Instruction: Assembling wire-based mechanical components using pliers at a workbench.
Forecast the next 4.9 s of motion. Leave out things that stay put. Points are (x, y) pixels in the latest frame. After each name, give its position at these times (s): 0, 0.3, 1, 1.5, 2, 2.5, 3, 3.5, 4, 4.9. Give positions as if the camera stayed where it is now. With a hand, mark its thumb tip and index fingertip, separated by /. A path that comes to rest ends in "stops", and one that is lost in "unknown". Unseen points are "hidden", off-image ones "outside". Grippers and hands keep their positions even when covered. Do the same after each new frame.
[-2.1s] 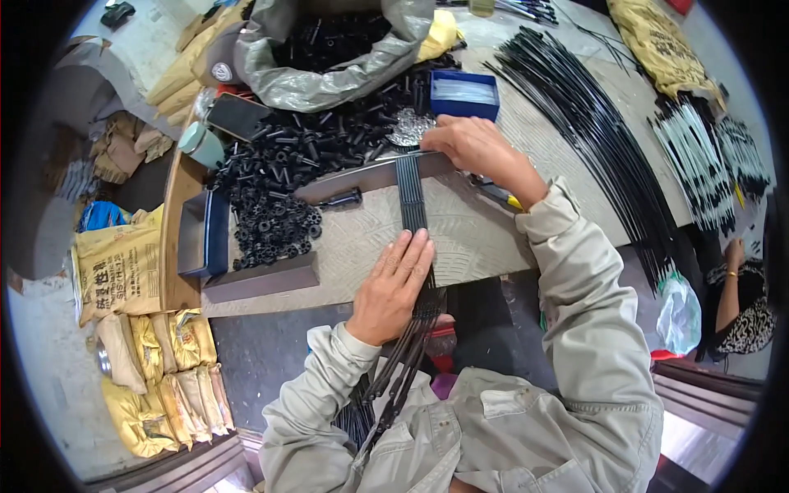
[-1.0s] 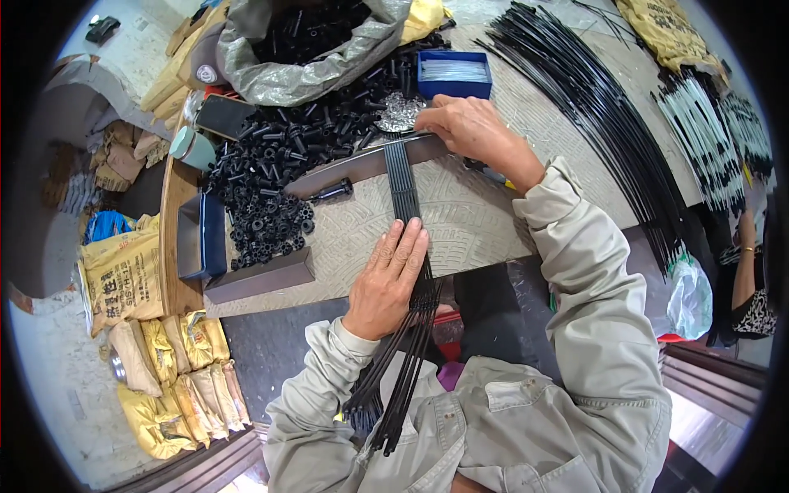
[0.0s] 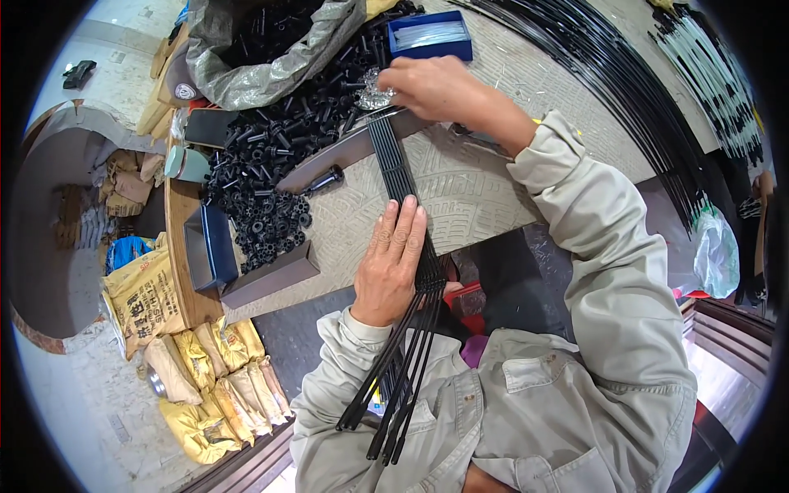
bundle of black umbrella ribs: (425, 261) (422, 253) (415, 202) (404, 194) (391, 324) (383, 303) (372, 320) (382, 301) (398, 200) (363, 295)
thin silver wire: (376, 116) (365, 112) (360, 108) (355, 112) (321, 240) (311, 217) hidden hidden hidden hidden
thin silver wire: hidden hidden hidden hidden (424, 299) (408, 276) (411, 307) (372, 340) hidden hidden
left hand: (456, 276)/(423, 207) (449, 270)/(419, 207) (424, 238)/(424, 195) (453, 259)/(424, 196) (413, 316)/(417, 268) (400, 291)/(404, 252) (419, 328)/(430, 281) (436, 319)/(419, 271) (458, 278)/(441, 215) (376, 310)/(336, 292)
right hand: (403, 96)/(396, 94) (397, 69)/(394, 66) (435, 30)/(433, 31) (430, 21)/(424, 23) (490, 293)/(449, 317) (484, 261)/(424, 287) (481, 279)/(423, 323) (452, 317)/(364, 362) (432, 370)/(391, 379) (583, 331)/(571, 304)

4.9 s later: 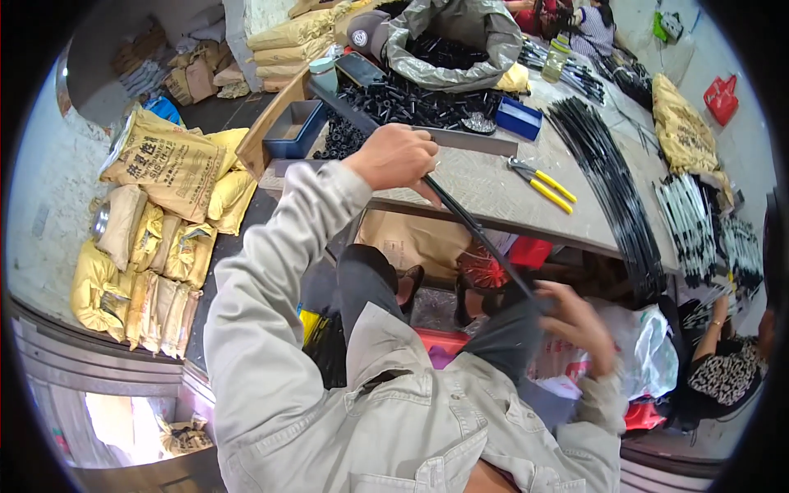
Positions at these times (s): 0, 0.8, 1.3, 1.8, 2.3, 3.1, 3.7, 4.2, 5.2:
bundle of black umbrella ribs: (434, 187) (458, 279) (437, 267) (436, 279) (440, 293) (459, 302) stops
long black plastic runner sleeve: (427, 140) (427, 140) (427, 140) (435, 136) (456, 153) (499, 190) (490, 196) (484, 197) (479, 206)
short black plastic notch hub: hidden hidden hidden hidden (480, 118) (475, 203) (470, 215) (469, 216) (462, 230)
thin silver wire: hidden hidden (413, 243) (433, 224) (439, 228) (471, 234) (481, 246) (482, 245) (472, 238)
thin silver wire: hidden hidden (414, 239) (434, 218) (442, 222) (474, 228) (486, 242) (487, 240) (479, 234)
left hand: (433, 204)/(419, 176) (458, 282)/(456, 267) (427, 248)/(462, 250) (443, 225)/(455, 231) (451, 232)/(459, 241) (462, 233)/(466, 239) (471, 247)/(467, 230) (473, 246)/(466, 229) (465, 240)/(459, 233)
right hand: (546, 328)/(544, 298) (443, 316)/(439, 311) (467, 225)/(441, 215) (445, 135)/(446, 129) (477, 118)/(479, 114) (478, 195)/(471, 191) (470, 201)/(465, 202) (465, 202)/(467, 205) (461, 210)/(464, 214)

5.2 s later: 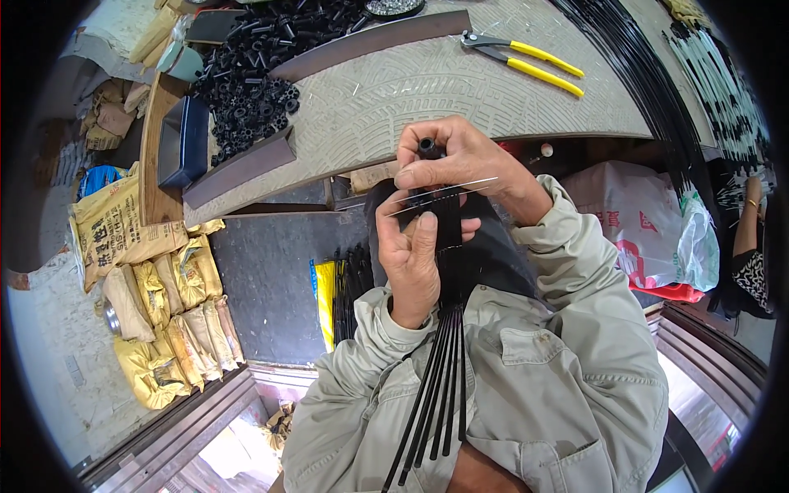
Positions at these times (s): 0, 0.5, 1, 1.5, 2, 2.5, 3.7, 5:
bundle of black umbrella ribs: (451, 302) (446, 304) (443, 306) (450, 308) (453, 306) (450, 307) (438, 314) (440, 311)
long black plastic runner sleeve: (429, 149) (480, 190) (461, 194) (458, 216) (453, 215) (495, 195) (397, 153) (384, 163)
short black plastic notch hub: (417, 197) (389, 187) (391, 191) (385, 199) (383, 199) (413, 190) (423, 194) hidden
thin silver wire: (438, 200) (411, 198) (418, 200) (420, 203) (418, 201) (440, 194) (442, 196) (418, 199)
thin silver wire: (446, 189) (415, 186) (421, 189) (418, 196) (415, 196) (440, 187) (441, 190) (413, 194)
left hand: (426, 212)/(417, 194) (405, 212)/(393, 196) (408, 218)/(392, 199) (396, 222)/(383, 205) (385, 222)/(379, 198) (408, 209)/(409, 184) (423, 209)/(418, 184) (415, 205)/(407, 179)
right hand: (403, 174)/(411, 170) (442, 182)/(427, 179) (437, 205)/(427, 183) (414, 230)/(412, 225) (409, 231)/(404, 215) (491, 160)/(470, 160) (420, 157)/(384, 122) (402, 168)/(377, 132)

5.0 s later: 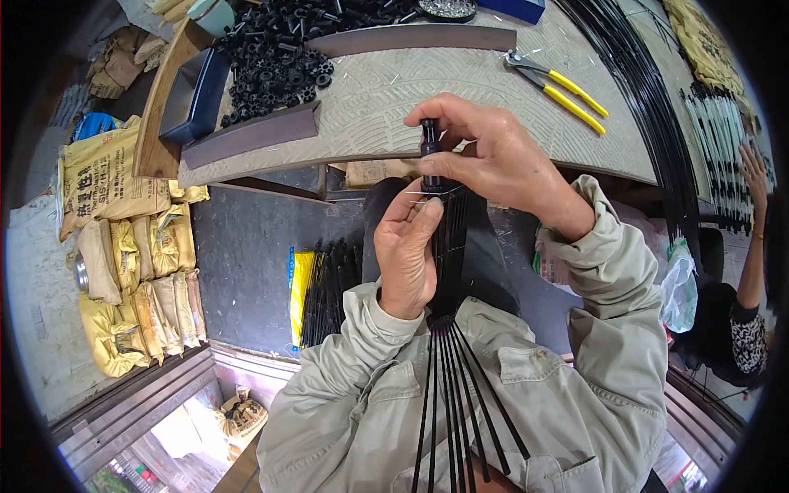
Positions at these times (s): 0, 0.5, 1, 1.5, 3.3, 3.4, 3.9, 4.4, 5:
bundle of black umbrella ribs: (443, 316) (442, 314) (452, 319) (457, 318) (361, 260) (362, 262) (355, 258) (349, 260) (348, 264)
long black plastic runner sleeve: (430, 154) (420, 160) (388, 169) (364, 177) (306, 204) (306, 205) (302, 210) (297, 213) (301, 226)
thin silver wire: (438, 200) (447, 197) (430, 204) (420, 208) (348, 219) (349, 220) (346, 228) (348, 228) (349, 242)
thin silver wire: (434, 194) (448, 189) (428, 196) (415, 206) (340, 209) (340, 210) (339, 220) (340, 222) (343, 239)
left hand: (436, 205)/(429, 179) (421, 210)/(421, 185) (389, 217)/(400, 190) (374, 226)/(391, 194) (335, 238)/(319, 205) (338, 238)/(321, 204) (329, 235)/(324, 219) (322, 237)/(320, 219) (312, 254)/(331, 223)
right hand: (434, 165)/(416, 124) (433, 194)/(469, 101) (427, 217)/(428, 211) (410, 230)/(407, 223) (347, 241)/(357, 231) (345, 242)/(356, 229) (354, 250)/(358, 235) (355, 245)/(354, 230) (353, 258)/(359, 246)

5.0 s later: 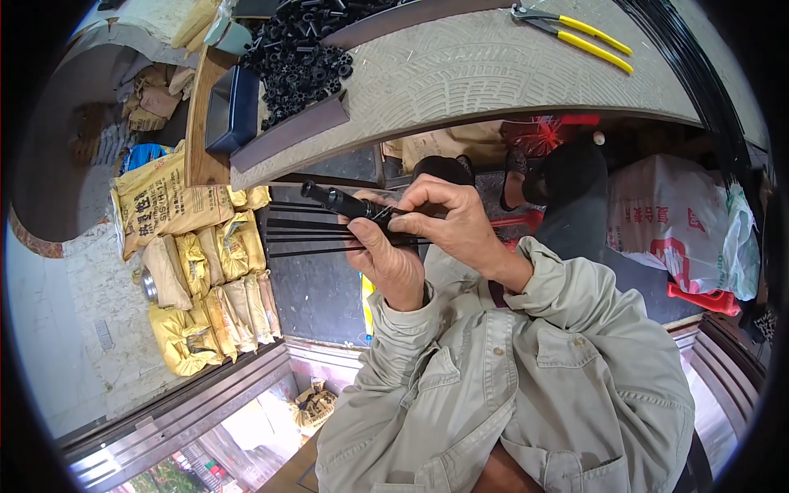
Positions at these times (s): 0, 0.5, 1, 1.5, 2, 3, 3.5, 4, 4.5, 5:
bundle of black umbrella ribs: (388, 234) (380, 238) (375, 248) (385, 251) (423, 216) (441, 261) (435, 236) (445, 228) (454, 271) (447, 265)
yellow-handled pliers: (573, 33) (573, 33) (573, 33) (573, 33) (560, 29) (525, 198) (521, 181) (535, 214) (545, 273) (538, 244)
long black plastic runner sleeve: (338, 202) (342, 213) (353, 232) (366, 234) (436, 192) (462, 256) (450, 235) (460, 222) (477, 263) (463, 250)
thin silver wire: (386, 212) (390, 218) (404, 236) (413, 230) (471, 205) hidden hidden hidden hidden hidden
thin silver wire: (380, 210) (383, 217) (397, 232) (406, 219) (468, 200) hidden hidden hidden hidden hidden
left hand: (349, 226)/(368, 197) (351, 238)/(378, 195) (367, 262)/(393, 221) (415, 267)/(405, 219) (473, 203)/(462, 180) (465, 260)/(458, 247) (469, 235)/(458, 230) (471, 221)/(456, 214) (491, 305)/(504, 241) (492, 298)/(495, 228)
right hand: (395, 229)/(399, 217) (397, 229)/(406, 220) (401, 258)/(407, 206) (409, 244)/(391, 198) (556, 52)/(569, 32) (549, 197)/(517, 169) (534, 161)/(485, 147) (537, 200)/(526, 187) (585, 325)/(544, 264) (577, 251)/(545, 207)

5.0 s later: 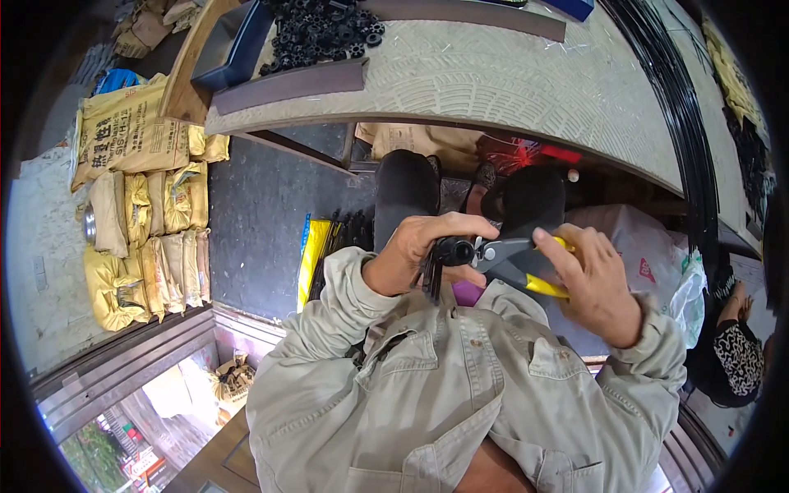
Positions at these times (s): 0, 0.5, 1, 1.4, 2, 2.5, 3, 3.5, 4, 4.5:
bundle of black umbrella ribs: (436, 263) (435, 258) (411, 232) (369, 238) (362, 226) (374, 250) (378, 240) (370, 217) (394, 178) (381, 197)
yellow-handled pliers: (528, 261) (529, 252) (499, 229) (531, 188) (534, 213) (528, 253) (516, 236) (511, 222) (475, 259) (518, 220)
long black plastic runner sleeve: (456, 251) (455, 246) (432, 221) (384, 225) (371, 213) (397, 243) (403, 229) (405, 206) (427, 154) (382, 165)
left hand: (476, 304)/(492, 237) (484, 301)/(493, 229) (473, 258)/(455, 187) (445, 227)/(400, 145) (439, 215)/(386, 140) (452, 281)/(456, 218) (454, 268)/(455, 207) (392, 222)/(436, 183) (390, 170)/(455, 185) (366, 189)/(429, 173)
right hand: (554, 274)/(545, 228) (551, 277)/(540, 239) (500, 245)/(500, 224) (525, 192)/(516, 168) (512, 218)/(511, 194) (522, 285)/(516, 225) (527, 267)/(520, 234) (519, 240)/(509, 215) (505, 272)/(479, 302) (505, 241)/(508, 225)

